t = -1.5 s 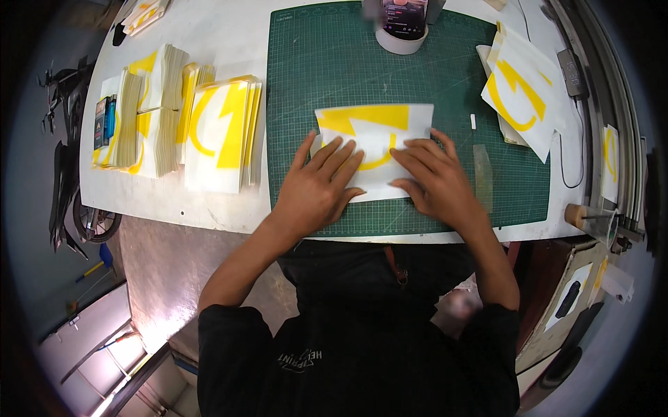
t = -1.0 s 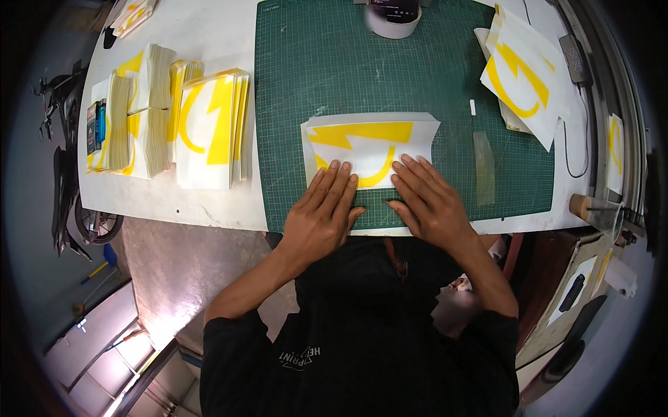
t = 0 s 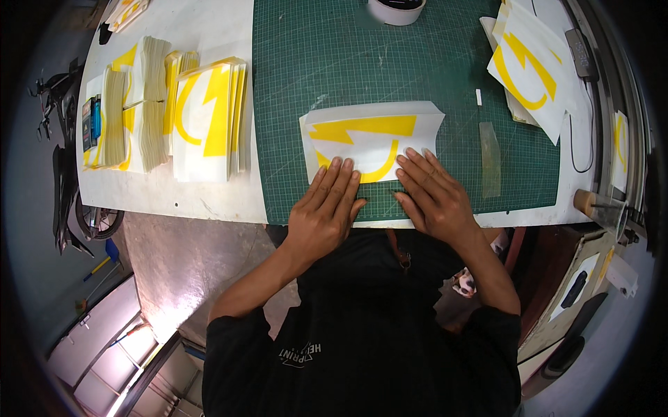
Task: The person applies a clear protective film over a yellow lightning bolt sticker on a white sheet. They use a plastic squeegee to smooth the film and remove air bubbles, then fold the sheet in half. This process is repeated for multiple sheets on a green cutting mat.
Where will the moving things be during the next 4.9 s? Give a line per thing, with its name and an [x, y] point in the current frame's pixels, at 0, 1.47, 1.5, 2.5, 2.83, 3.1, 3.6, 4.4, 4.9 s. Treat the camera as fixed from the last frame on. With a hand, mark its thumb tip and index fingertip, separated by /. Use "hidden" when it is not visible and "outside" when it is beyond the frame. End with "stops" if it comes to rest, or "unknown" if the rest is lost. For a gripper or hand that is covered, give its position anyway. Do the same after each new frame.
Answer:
white paper sheet with yellow lightning logo: [371, 143] [419, 82] [408, 88] [386, 149] [382, 150] [380, 151] [400, 148] [396, 134] [399, 134]
clear plastic squeegee: [490, 160] [490, 160] [490, 160] [490, 160] [490, 160] [490, 160] [490, 160] [453, 152] [446, 57]
left hand: [357, 202]/[356, 174] [383, 186]/[374, 152] [385, 185]/[376, 150] [409, 223]/[401, 166] [386, 185]/[382, 143] [385, 176]/[361, 114] [383, 175]/[358, 112] [382, 187]/[348, 128] [388, 185]/[363, 131]
right hand: [401, 196]/[398, 171] [430, 144]/[426, 111] [419, 148]/[415, 116] [399, 128]/[405, 122] [396, 117]/[406, 113] [401, 120]/[407, 106] [434, 154]/[453, 114] [448, 165]/[443, 148] [445, 71]/[444, 53]

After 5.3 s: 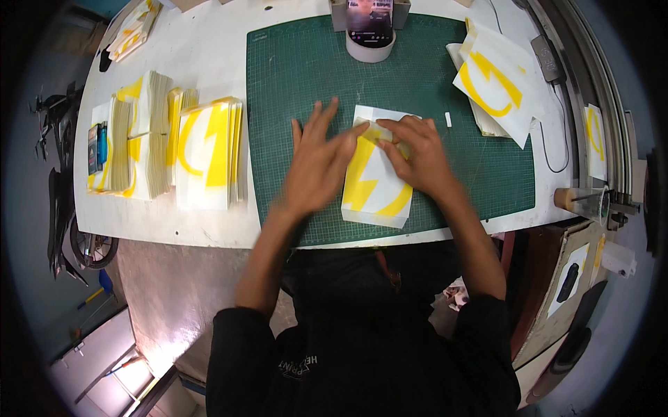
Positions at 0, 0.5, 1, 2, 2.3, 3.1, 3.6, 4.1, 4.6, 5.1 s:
white paper sheet with yellow lightning logo: [380, 167] [383, 167] [380, 173] [382, 173] [380, 170] [377, 206] [342, 223] [354, 241] [361, 249] [341, 174]
clear plastic squeegee: [380, 134] [400, 186] [404, 152] [399, 230] [382, 214] [474, 169] stops
left hand: [358, 146]/[362, 126] [360, 173]/[359, 123] [360, 193]/[357, 132] [399, 178]/[413, 144] [396, 177]/[411, 151] [360, 209]/[355, 179] [322, 219]/[316, 208] [341, 207]/[340, 204] [342, 210]/[342, 210] [381, 144]/[385, 124]
right hand: [385, 143]/[379, 123] [413, 199]/[406, 183] [415, 163]/[411, 145] [417, 238]/[409, 225] [395, 220]/[389, 201] [417, 206]/[433, 182] [397, 210]/[396, 188] [389, 222]/[397, 190] [400, 219]/[393, 220] [387, 205]/[383, 209]

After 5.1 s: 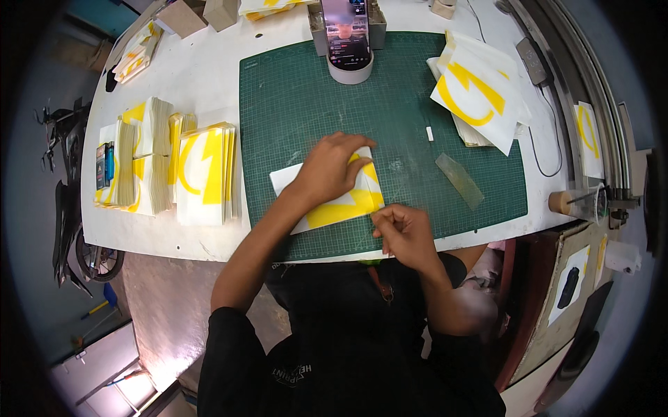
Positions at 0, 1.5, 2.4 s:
white paper sheet with yellow lightning logo: [329, 191] [328, 195] [204, 162]
left hand: [366, 161]/[370, 142] [360, 190]/[347, 142] [256, 187]/[227, 166]
right hand: [374, 219]/[371, 223] [383, 213]/[385, 203] [374, 234]/[378, 218]

